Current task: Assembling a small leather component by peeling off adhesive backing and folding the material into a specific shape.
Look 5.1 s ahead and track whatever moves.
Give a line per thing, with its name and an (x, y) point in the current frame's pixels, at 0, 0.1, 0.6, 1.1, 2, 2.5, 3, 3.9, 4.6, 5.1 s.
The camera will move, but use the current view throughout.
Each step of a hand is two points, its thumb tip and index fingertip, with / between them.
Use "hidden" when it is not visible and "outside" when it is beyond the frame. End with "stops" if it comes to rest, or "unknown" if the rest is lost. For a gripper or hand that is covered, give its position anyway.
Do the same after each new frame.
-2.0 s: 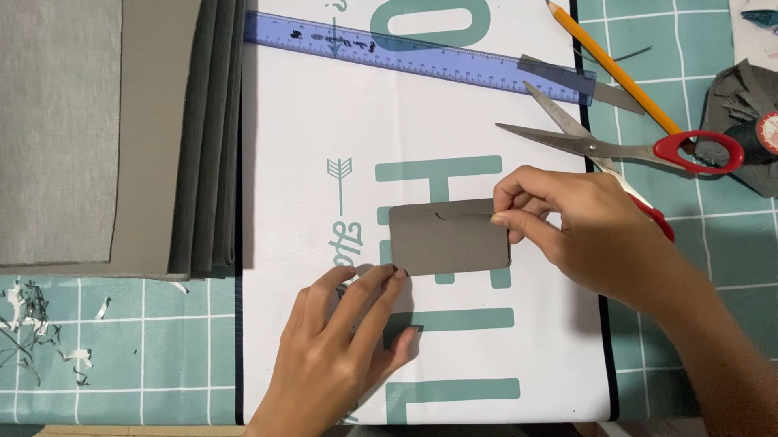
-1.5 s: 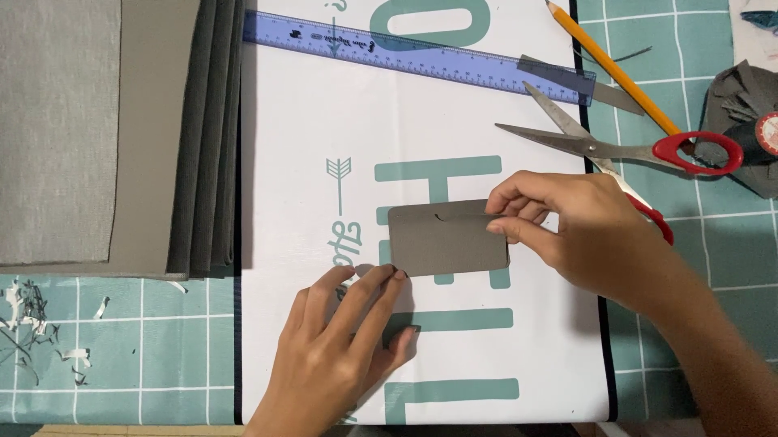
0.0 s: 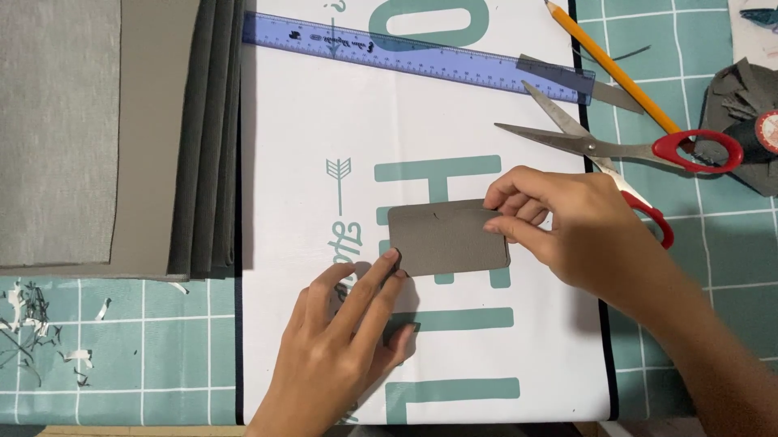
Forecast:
gray leather pocket piece with thumb notch: (447, 243) (447, 243) (447, 243) (444, 238) (444, 237) (445, 241) (442, 247) (443, 227) (444, 221) (444, 219)
gray rounded rectangular leather base piece: (445, 208) (444, 208) (445, 207) (441, 203) (439, 203) (442, 206) (443, 208) (442, 186) (443, 182) (443, 175)
left hand: (407, 317)/(398, 273) (407, 317)/(398, 275) (408, 316)/(397, 276) (409, 316)/(399, 276) (395, 320)/(386, 271) (370, 207)/(387, 202) (376, 208)/(383, 216) (362, 206)/(374, 171) (368, 211)/(373, 172) (367, 207)/(367, 182)
right hand: (489, 235)/(493, 210) (489, 235)/(494, 212) (483, 240)/(494, 209) (486, 242)/(500, 197) (514, 208)/(496, 193) (519, 198)/(493, 189) (523, 198)/(492, 212) (519, 185)/(503, 187) (522, 187)/(515, 175) (520, 192)/(525, 186)

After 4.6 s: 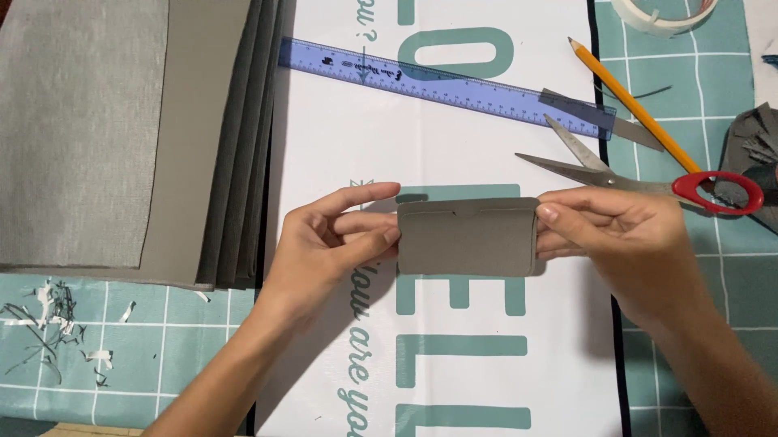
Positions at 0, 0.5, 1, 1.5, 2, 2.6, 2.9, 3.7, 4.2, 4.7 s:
gray leather pocket piece with thumb notch: (466, 243) (466, 240) (464, 237) (465, 237) (466, 237) (464, 240) (466, 240) (494, 215) (470, 230) (459, 240)
gray rounded rectangular leather base piece: (467, 205) (466, 199) (464, 197) (465, 196) (464, 197) (463, 200) (457, 203) (454, 251) (453, 208) (453, 208)
left hand: (394, 229)/(399, 191) (392, 225)/(392, 201) (390, 227)/(370, 206) (392, 226)/(376, 205) (392, 227)/(377, 204) (388, 224)/(373, 203) (385, 219)/(367, 203) (410, 249)/(406, 218) (399, 243)/(401, 238) (402, 244)/(395, 262)
right hand: (543, 214)/(537, 201) (542, 219)/(547, 214) (531, 241)/(535, 220) (529, 226)/(531, 216) (531, 226)/(532, 222) (530, 234)/(532, 210) (539, 232)/(530, 224) (555, 210)/(549, 212) (535, 226)/(535, 215) (520, 235)/(516, 234)

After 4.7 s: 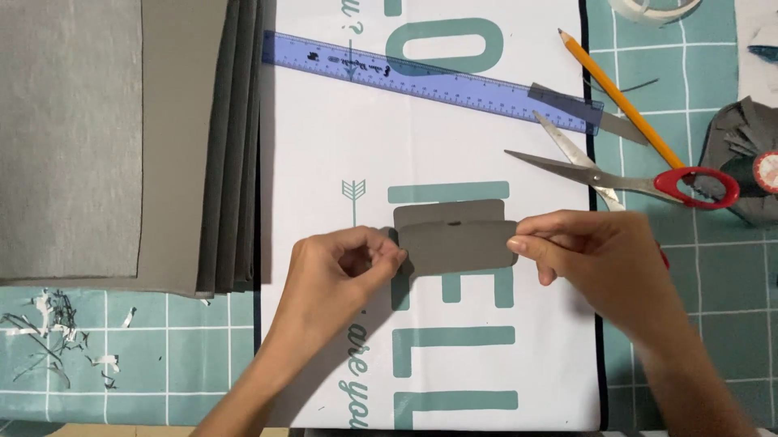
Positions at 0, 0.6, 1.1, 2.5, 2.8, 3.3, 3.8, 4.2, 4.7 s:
right hand: (518, 241)/(514, 239) (506, 238)/(557, 230) (510, 242)/(575, 233) (510, 244)/(570, 244) stops

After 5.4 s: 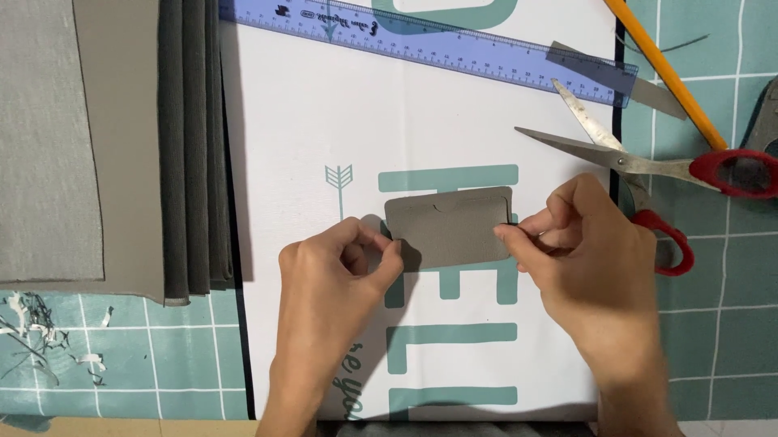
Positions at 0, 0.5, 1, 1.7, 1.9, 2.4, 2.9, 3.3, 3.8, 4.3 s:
gray rounded rectangular leather base piece: (447, 198) (447, 197) (450, 196) (425, 192) (421, 192) (412, 194) stops
left hand: (394, 249)/(385, 268) (395, 251)/(385, 270) (392, 248)/(384, 266) (385, 245)/(392, 236) (393, 263)/(387, 214) (410, 276)/(375, 179) (413, 276)/(374, 181) (412, 276)/(382, 191) (409, 272)/(384, 197) (404, 267)/(394, 251)
right hand: (506, 231)/(564, 240) (504, 228)/(555, 233) (501, 229)/(569, 244) (431, 212)/(422, 183) (428, 214)/(416, 185) (425, 211)/(432, 208) (427, 200)/(442, 211) stops

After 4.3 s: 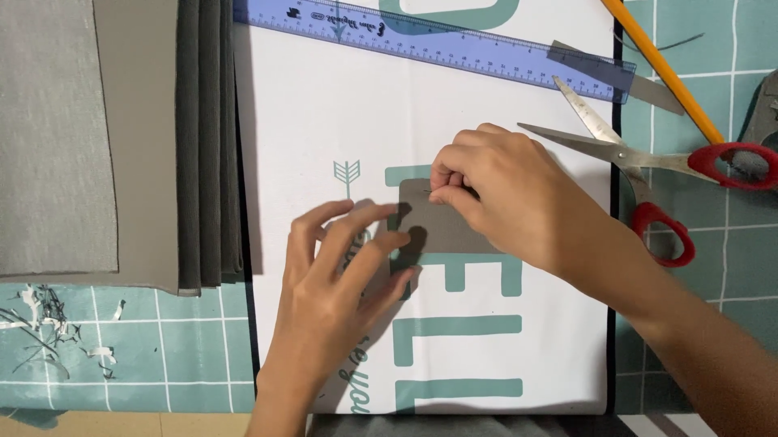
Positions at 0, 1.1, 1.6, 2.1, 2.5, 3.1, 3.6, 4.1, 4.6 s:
gray leather pocket piece with thumb notch: (447, 225) (451, 226) (462, 222) (462, 222) (462, 222) (463, 225) (457, 229) (455, 236) (457, 245)
gray rounded rectangular leather base piece: (419, 185) (425, 184) (463, 186) (463, 186) (463, 186) (462, 187) (459, 193) (460, 201) (445, 206)
left hand: (411, 254)/(402, 237) (432, 284)/(421, 246) (430, 281)/(419, 241) (419, 264)/(400, 215) (378, 214)/(400, 177) (433, 244)/(413, 192) (439, 257)/(416, 194) (440, 257)/(416, 193) (438, 263)/(394, 224)
right hand: (433, 192)/(448, 204) (436, 197)/(443, 185) (519, 256)/(516, 242) (521, 257)/(525, 225) (540, 222)/(532, 179) (510, 207)/(494, 177) (500, 223)/(496, 199) (507, 234)/(495, 225) (469, 256)/(457, 207)

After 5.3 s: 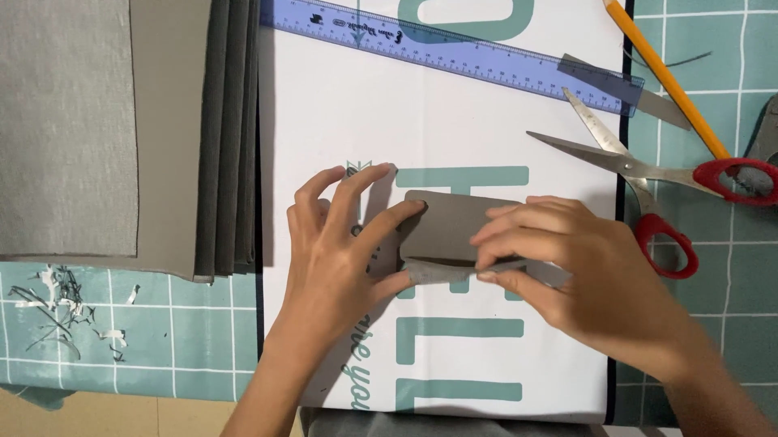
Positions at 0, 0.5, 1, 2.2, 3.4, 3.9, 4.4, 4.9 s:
gray leather pocket piece with thumb notch: (459, 269) (471, 236) (467, 238) (460, 243) (462, 250) stops
gray rounded rectangular leather base piece: (456, 227) (468, 203) (460, 216) stops
left hand: (414, 271)/(416, 205) (438, 281)/(419, 202) (401, 219)/(401, 234) (416, 297)/(409, 273) (455, 342)/(427, 280) (450, 340)/(430, 284) (452, 338)/(429, 284) (446, 334)/(426, 281)
right hand: (486, 278)/(482, 272) (496, 230)/(488, 225) (485, 240)/(480, 214) (488, 232)/(490, 222) (485, 241)/(488, 229) (485, 240)/(488, 229) (484, 241)/(488, 233) (487, 244)/(491, 236)

